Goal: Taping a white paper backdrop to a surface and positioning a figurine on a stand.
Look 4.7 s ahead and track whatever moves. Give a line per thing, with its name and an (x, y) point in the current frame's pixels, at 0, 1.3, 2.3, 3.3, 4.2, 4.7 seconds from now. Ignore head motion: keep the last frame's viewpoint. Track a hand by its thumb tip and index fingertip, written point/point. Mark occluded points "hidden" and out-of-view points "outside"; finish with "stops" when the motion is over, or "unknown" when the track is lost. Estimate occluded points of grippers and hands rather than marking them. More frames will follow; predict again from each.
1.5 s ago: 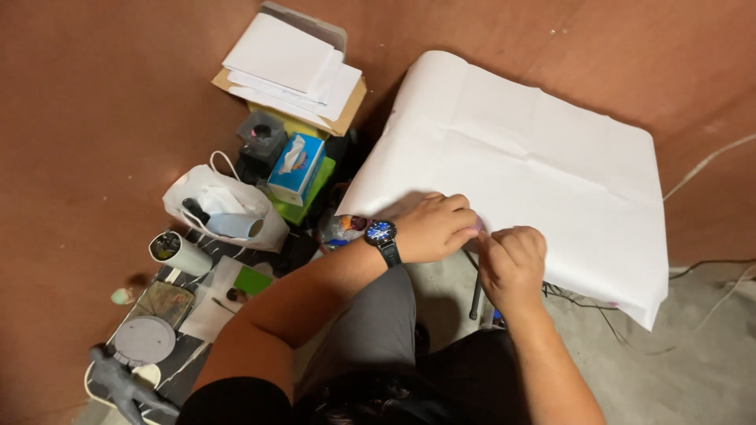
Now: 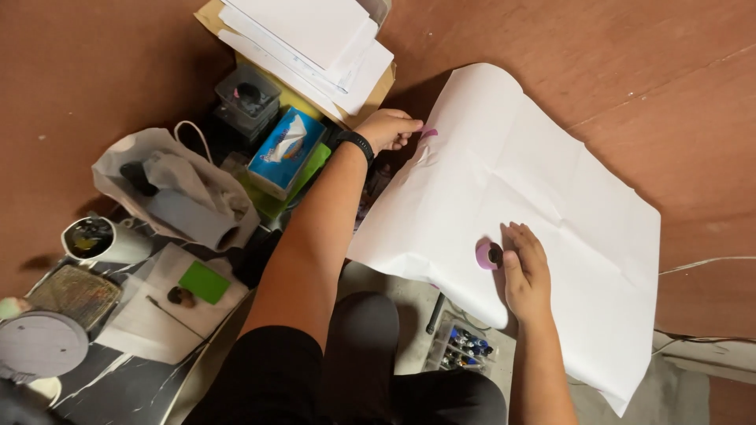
large white paper sheet: (520, 218) (520, 203) (531, 202) (535, 202) (560, 215) (563, 234)
left hand: (423, 124)/(417, 128) (437, 144)/(441, 149) (448, 147)/(449, 151) (445, 149)/(448, 153) (479, 118)/(468, 137) (498, 210)/(503, 188)
right hand: (508, 248)/(509, 228) (511, 244)/(505, 224) (514, 246)/(511, 227) (513, 243)/(510, 224) (516, 238)/(516, 220) (510, 212)/(512, 193)

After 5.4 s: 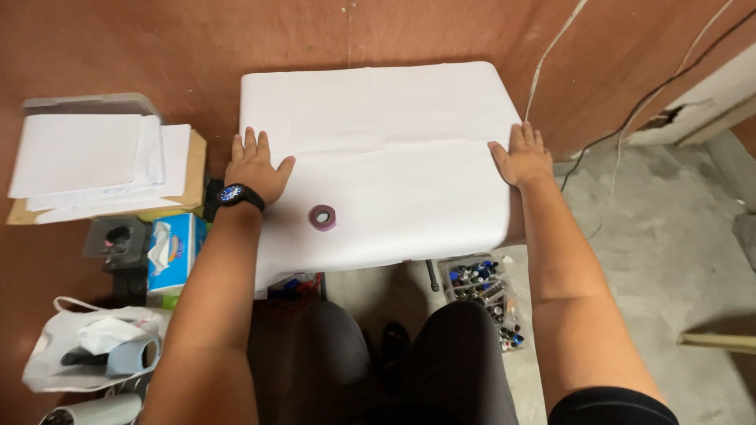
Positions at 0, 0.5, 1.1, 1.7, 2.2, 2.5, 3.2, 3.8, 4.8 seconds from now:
large white paper sheet: (378, 165) (389, 162) (387, 152) (408, 157) (409, 155) (403, 171) (392, 171) (395, 168) (402, 168)
left hand: (292, 158)/(261, 137) (340, 149)/(336, 130) (245, 145)/(234, 142) (232, 262)/(230, 242) (264, 271)/(267, 265) (264, 292)/(241, 265) (243, 289)/(234, 271) (268, 271)/(256, 263) (255, 251)/(269, 238)
right hand: (493, 140)/(517, 127) (432, 144)/(436, 124) (518, 136)/(535, 133) (486, 210)/(497, 197) (489, 206)/(498, 180) (358, 267)/(349, 250) (272, 280)/(277, 256) (294, 281)/(280, 248) (297, 275)/(284, 246)

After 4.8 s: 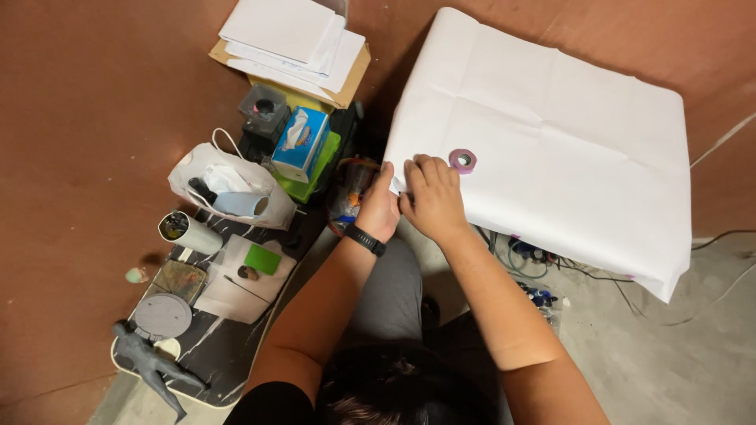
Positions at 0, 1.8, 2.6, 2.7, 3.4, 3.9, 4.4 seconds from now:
left hand: (389, 153)/(397, 153) (331, 127)/(324, 118) (430, 131)/(408, 102) (430, 130)/(407, 102) (409, 118)/(411, 95) (295, 302)/(292, 308) (298, 287)/(301, 280)
right hand: (404, 195)/(409, 164) (730, 290)/(749, 288) (643, 214)/(675, 211) (643, 214)/(675, 210) (664, 253)/(667, 239) (522, 299)/(521, 296) (527, 294)/(524, 300)

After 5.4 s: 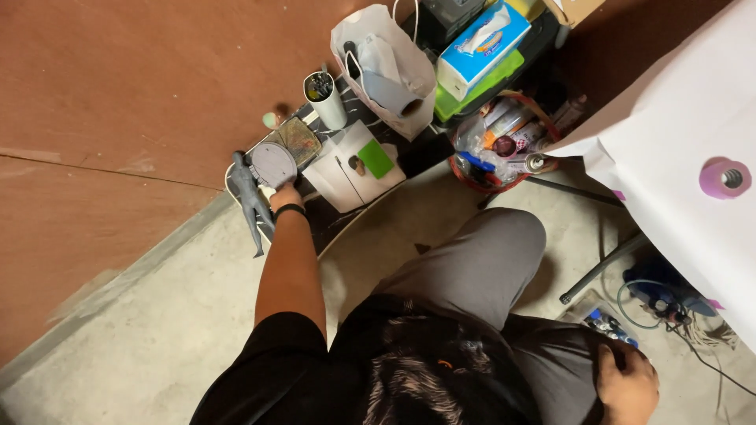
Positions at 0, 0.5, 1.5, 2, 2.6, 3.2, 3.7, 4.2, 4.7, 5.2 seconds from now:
round gray figurine base: (273, 164) (272, 173) outside outside outside outside stops
gray human figurine: (249, 195) (249, 195) (249, 195) (249, 195) (249, 195) (339, 171) (484, 132) outside outside outside
left hand: (291, 188)/(293, 185) (293, 189)/(291, 191) outside outside (277, 181)/(274, 170) unknown
right hand: (606, 347)/(612, 342) (605, 352)/(615, 349) (614, 356)/(616, 357) (612, 352)/(617, 351) (623, 341)/(622, 344) (623, 339)/(624, 340) (615, 332)/(620, 326) (681, 189)/(718, 163) (697, 190)/(716, 169) outside

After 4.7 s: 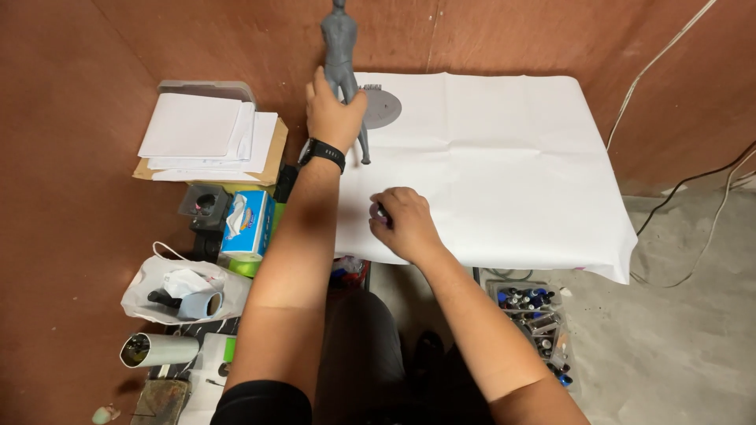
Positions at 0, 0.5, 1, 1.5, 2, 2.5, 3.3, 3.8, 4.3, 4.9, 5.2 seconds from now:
gray human figurine: (340, 59) (367, 42) (373, 25) (364, 33) (369, 38) (366, 41) (458, 18) (422, 23) (403, 25) (381, 39) (366, 42)
left hand: (359, 92)/(318, 69) (395, 82)/(341, 30) (361, 56)/(356, 18) (353, 70)/(356, 38) (350, 100)/(351, 97) (351, 101)/(350, 100) (362, 95)/(363, 88) (366, 122)/(367, 104) (371, 114)/(355, 113) (352, 109)/(352, 95) (351, 114)/(352, 100)
right hand: (376, 222)/(373, 206) (384, 109)/(378, 89) (382, 80)/(375, 70) (378, 86)/(369, 73) (380, 89)/(379, 84) (382, 90)/(380, 86) (431, 80)/(437, 73) (412, 83)/(416, 79) (394, 83)/(398, 77) (381, 92)/(387, 85) (371, 92)/(378, 88)

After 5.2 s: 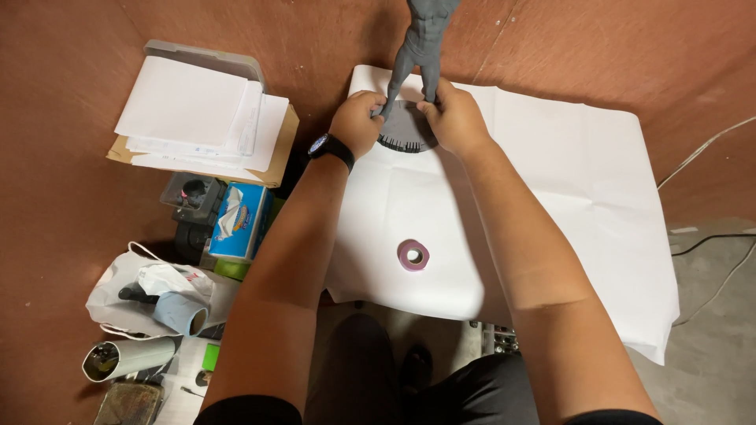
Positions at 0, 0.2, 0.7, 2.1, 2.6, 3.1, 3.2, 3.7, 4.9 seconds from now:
large white paper sheet: (496, 207) (496, 207) (496, 207) (496, 207) (496, 207) (510, 250) (510, 254) (507, 255) (513, 221)
round gray figurine base: (406, 126) (406, 126) (408, 118) (417, 85) (414, 107) stops
gray human figurine: (422, 42) (423, 40) (428, 30) (430, 2) (425, 52) hidden hidden hidden hidden
small folding table: (496, 207) (496, 207) (496, 207) (496, 207) (496, 207) (509, 254) (509, 256) (506, 259) (511, 226)
left hand: (382, 117)/(385, 100) (384, 118)/(387, 101) (401, 148)/(389, 115) (398, 102)/(393, 90) (325, 254)/(309, 223) (334, 244)/(337, 234) (335, 241)/(338, 232) (335, 231)/(335, 222) (341, 224)/(330, 217)
right hand: (416, 103)/(423, 98) (415, 103)/(425, 98) (425, 101)/(432, 97) (442, 80)/(452, 57) (642, 267)/(662, 246) (647, 279)/(654, 275) (648, 279)/(655, 275) (648, 277)/(651, 273) (636, 264)/(652, 264)

